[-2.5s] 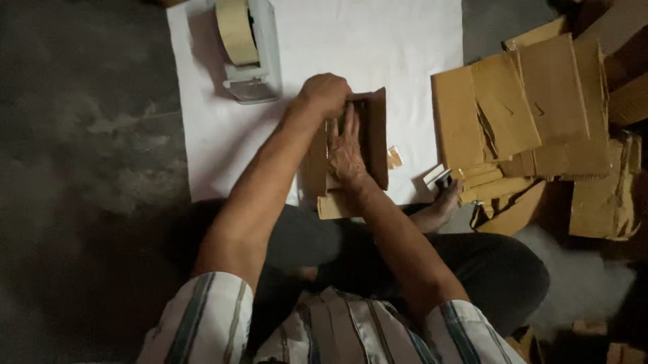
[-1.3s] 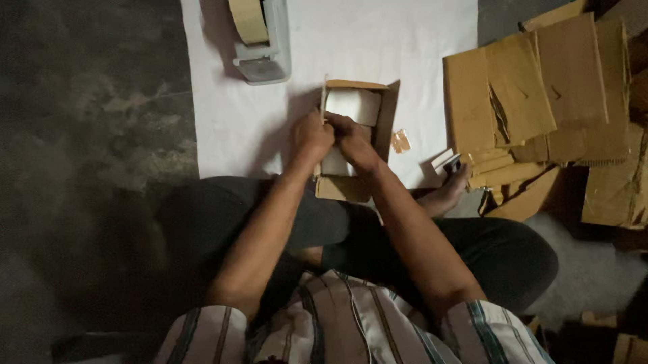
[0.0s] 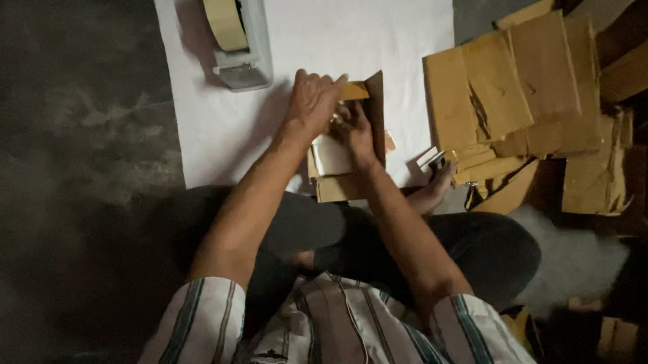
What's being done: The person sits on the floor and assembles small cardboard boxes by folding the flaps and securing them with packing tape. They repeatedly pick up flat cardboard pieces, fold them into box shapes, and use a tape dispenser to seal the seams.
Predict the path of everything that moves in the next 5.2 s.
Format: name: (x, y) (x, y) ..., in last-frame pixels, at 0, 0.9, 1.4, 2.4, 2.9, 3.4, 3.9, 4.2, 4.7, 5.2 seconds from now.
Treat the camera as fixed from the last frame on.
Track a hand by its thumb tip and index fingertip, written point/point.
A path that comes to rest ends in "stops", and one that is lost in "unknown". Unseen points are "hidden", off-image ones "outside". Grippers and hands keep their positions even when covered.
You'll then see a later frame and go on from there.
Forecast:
small brown cardboard box with white contents: (346, 140) (370, 149) (371, 155) (377, 158) (382, 162) (382, 157) (382, 155) (382, 157) (384, 153) (391, 156)
left hand: (343, 94)/(330, 102) (316, 170)/(297, 159) (323, 157)/(325, 151) (334, 148)/(332, 141) (345, 155)/(339, 168) (343, 155)/(341, 161) (353, 154)/(334, 163) (346, 161)/(326, 123) (363, 162)/(349, 140) (373, 173)/(368, 126)
right hand: (349, 125)/(354, 102) (329, 164)/(338, 165) (336, 159)/(332, 154) (347, 160)/(344, 155) (358, 160)/(359, 156) (359, 163)/(365, 162) (367, 156)/(378, 152) (409, 175)/(421, 162) (411, 155)/(438, 138) (398, 156)/(395, 160)

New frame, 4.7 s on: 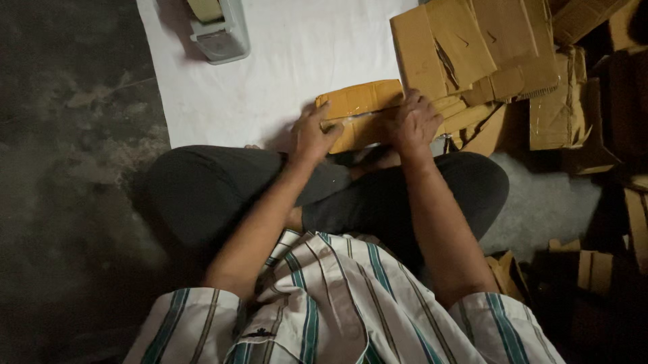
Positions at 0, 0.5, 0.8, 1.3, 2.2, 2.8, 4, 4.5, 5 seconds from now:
small brown cardboard box with white contents: (361, 115) (368, 117) (366, 124) (363, 125) (312, 69) (301, 53) (299, 43) (303, 37) (302, 27)
strip of clear tape: hidden hidden hidden hidden hidden hidden (216, 15) (212, 40) (204, 42)
left hand: (341, 126)/(325, 105) (351, 136)/(342, 88) (350, 147)/(337, 91) (348, 139)/(350, 89) (307, 80)/(295, 54) (305, 78)/(290, 52) (303, 54)/(233, 41) (308, 57)/(240, 38) (312, 58)/(248, 39)
right hand: (389, 115)/(413, 95) (375, 117)/(373, 122) (371, 104)/(369, 111) (363, 112)/(367, 118) (336, 99)/(341, 68) (326, 71)/(333, 47) (218, 9)/(244, 28) (217, 51)/(221, 62) (203, 48)/(214, 61)

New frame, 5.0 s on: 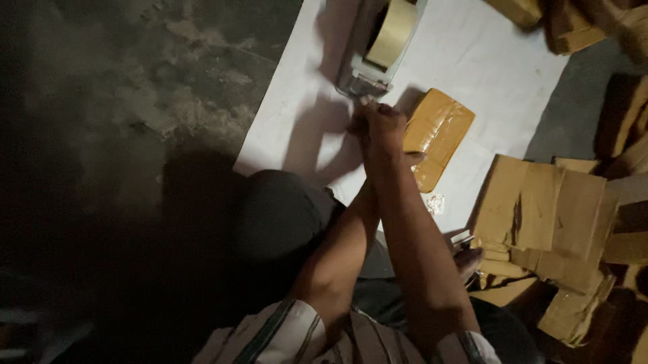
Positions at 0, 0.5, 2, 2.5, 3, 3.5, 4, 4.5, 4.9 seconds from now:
small brown cardboard box with white contents: (435, 138) (427, 149) (426, 159) (426, 157) (435, 164) (420, 155) (404, 176) (406, 178) (409, 182)
strip of clear tape: (369, 95) (352, 116) (422, 148) (423, 153) (434, 160) hidden hidden hidden hidden
left hand: (421, 160)/(387, 109) (414, 166)/(388, 117) (401, 163)/(386, 120) (406, 190)/(389, 126) (404, 190)/(400, 127) (401, 193)/(398, 132) (407, 173)/(398, 134) (407, 162)/(398, 147) (419, 178)/(417, 157)
right hand: (363, 98)/(361, 112) (346, 132)/(350, 130) (431, 160)/(476, 135) (406, 176)/(437, 146) (402, 203)/(411, 156) (442, 189)/(446, 173) (412, 161)/(453, 160) (425, 171)/(437, 162) (427, 175)/(431, 167)

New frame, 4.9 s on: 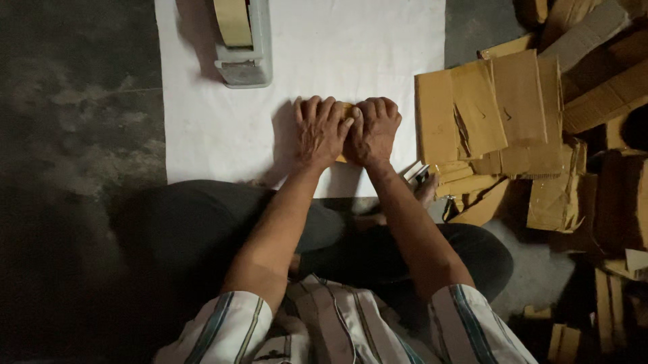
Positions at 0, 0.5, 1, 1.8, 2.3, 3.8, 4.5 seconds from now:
small brown cardboard box with white contents: (345, 131) (350, 134) (348, 131) (351, 128) (342, 112) stops
left hand: (353, 122)/(343, 104) (346, 178)/(349, 99) (331, 170)/(345, 102) (321, 108)/(311, 83) (308, 103)/(299, 81) (329, 145)/(321, 70) (335, 145)/(324, 69)
right hand: (356, 116)/(357, 107) (347, 160)/(356, 99) (361, 160)/(365, 95) (323, 132)/(339, 104) (373, 97)/(397, 81) (341, 144)/(367, 70) (328, 144)/(357, 84)

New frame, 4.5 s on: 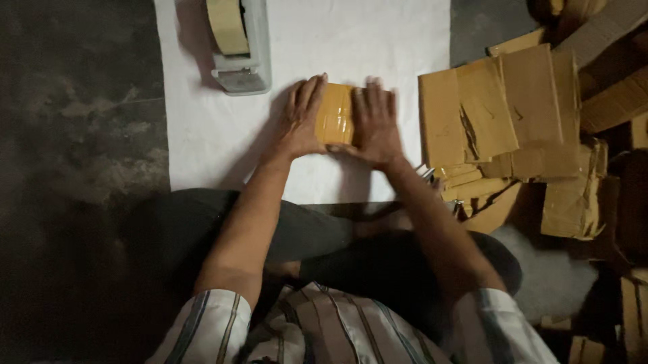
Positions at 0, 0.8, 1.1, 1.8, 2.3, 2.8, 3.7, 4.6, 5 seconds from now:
small brown cardboard box with white contents: (342, 115) (347, 114) (355, 115) (350, 116) (360, 82) outside hidden hidden hidden
left hand: (337, 150)/(323, 75) (339, 147)/(323, 73) (339, 150)/(323, 74) (321, 98)/(300, 78) (252, 87)/(276, 76) (359, 133)/(347, 123) (333, 148)/(329, 126) (358, 172)/(348, 177) (361, 174)/(348, 180)
right hand: (330, 149)/(357, 88) (355, 99)/(373, 73) (380, 101)/(399, 89) (391, 125)/(391, 113) (407, 110)/(397, 105) outside (380, 150)/(390, 135) (395, 123)/(400, 109) outside

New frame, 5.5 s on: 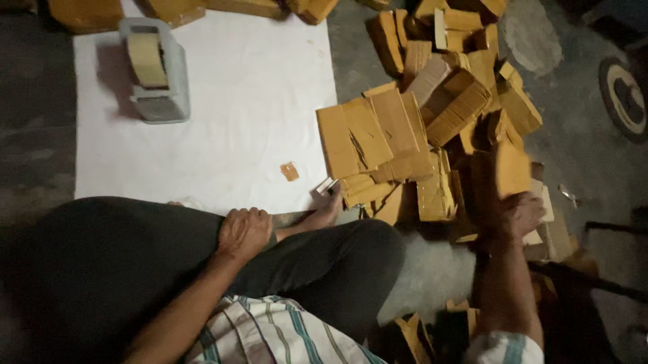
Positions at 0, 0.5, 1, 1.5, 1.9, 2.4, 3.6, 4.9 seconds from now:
small brown cardboard box with loose flaps: (503, 177) (284, 132) (246, 148) (246, 148) (239, 146) (236, 157) (234, 176) (211, 158)
stack of flattened cardboard pieces: (367, 133) (367, 133) (374, 138) (396, 120) (384, 124) stops
left hand: (267, 220)/(258, 223) (273, 224)/(268, 226) (269, 228)/(263, 231) (265, 226)/(258, 231) (262, 228)/(257, 232) (238, 189)/(232, 183) (224, 161)/(210, 162) (189, 140)/(165, 138)
right hand: (496, 189)/(519, 191) (319, 159)/(338, 128) (331, 202)/(335, 187) (364, 167)/(375, 145) (274, 161)/(268, 145) (275, 176)/(265, 152) (273, 169)/(282, 165) (250, 166)/(252, 133)

